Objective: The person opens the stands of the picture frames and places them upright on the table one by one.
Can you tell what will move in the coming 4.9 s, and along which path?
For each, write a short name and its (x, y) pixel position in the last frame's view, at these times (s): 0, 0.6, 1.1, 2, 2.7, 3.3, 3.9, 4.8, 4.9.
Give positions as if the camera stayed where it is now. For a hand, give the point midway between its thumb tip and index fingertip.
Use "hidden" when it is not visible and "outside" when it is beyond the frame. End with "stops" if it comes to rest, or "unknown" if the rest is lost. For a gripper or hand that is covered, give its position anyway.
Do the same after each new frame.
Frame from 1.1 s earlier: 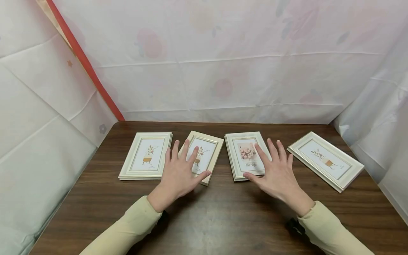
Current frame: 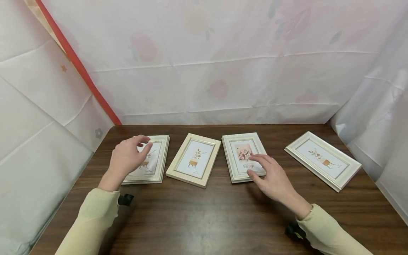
white picture frame with plant print: (144, 159) (144, 159) (144, 159) (144, 160) (144, 159) (140, 157) (139, 156) (151, 155) (152, 157)
left hand: (144, 142) (129, 136) (128, 138) (127, 140) (127, 138) (120, 130) (115, 126) (125, 122) (127, 122)
right hand: (244, 165) (241, 172) (235, 185) (237, 188) (256, 171) (276, 159) (282, 158) (259, 173) (255, 176)

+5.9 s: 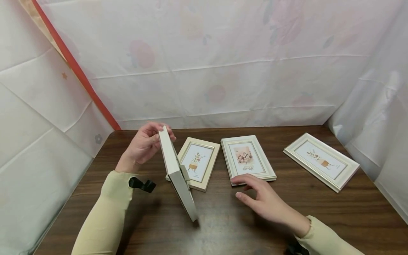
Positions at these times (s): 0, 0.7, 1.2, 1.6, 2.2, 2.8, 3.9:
white picture frame with plant print: (177, 173) (187, 184) (195, 185) (197, 185) (195, 187) (191, 190) (178, 177)
left hand: (155, 134) (167, 140) (174, 141) (175, 142) (176, 142) (175, 144) (152, 139)
right hand: (227, 189) (213, 186) (204, 185) (203, 186) (201, 187) (208, 186) (231, 176)

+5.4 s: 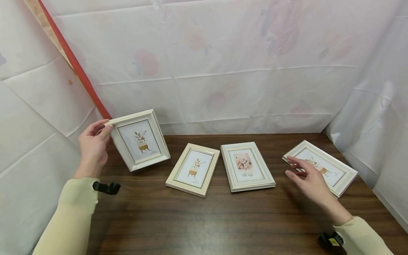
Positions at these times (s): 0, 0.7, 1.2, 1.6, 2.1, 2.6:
left hand: (105, 122) (107, 122) (105, 122) (101, 125) (140, 126) (171, 132)
right hand: (282, 165) (267, 174) (267, 176) (276, 171) (297, 164) (305, 162)

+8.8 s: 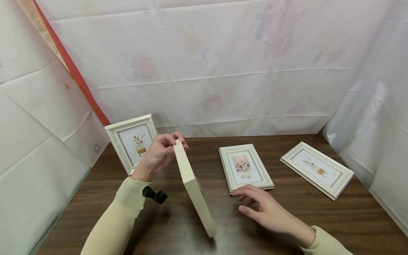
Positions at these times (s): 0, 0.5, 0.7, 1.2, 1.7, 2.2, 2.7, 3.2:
right hand: (229, 203) (210, 197) (205, 192) (199, 189) (200, 189) (209, 186) (209, 185) (220, 182)

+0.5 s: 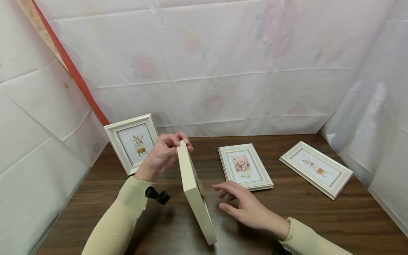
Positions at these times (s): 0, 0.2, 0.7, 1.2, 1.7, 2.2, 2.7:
cream picture frame with plant print: (196, 192) (198, 192) (199, 191) (199, 190) (194, 192) (196, 192) (196, 184)
right hand: (210, 197) (205, 192) (199, 189) (200, 189) (209, 186) (209, 185) (220, 182)

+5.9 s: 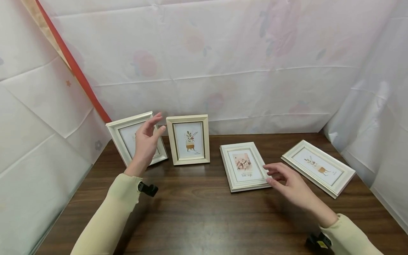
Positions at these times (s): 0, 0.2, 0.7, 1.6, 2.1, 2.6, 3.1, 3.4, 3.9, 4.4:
left hand: (158, 122) (158, 128) (175, 148) (195, 173) (197, 185) (195, 187) (188, 180) (179, 174) (172, 168) (166, 166)
right hand: (260, 174) (261, 170) (260, 161) (249, 142) (246, 143) (246, 145) (251, 141) (253, 139) (256, 136) (260, 137)

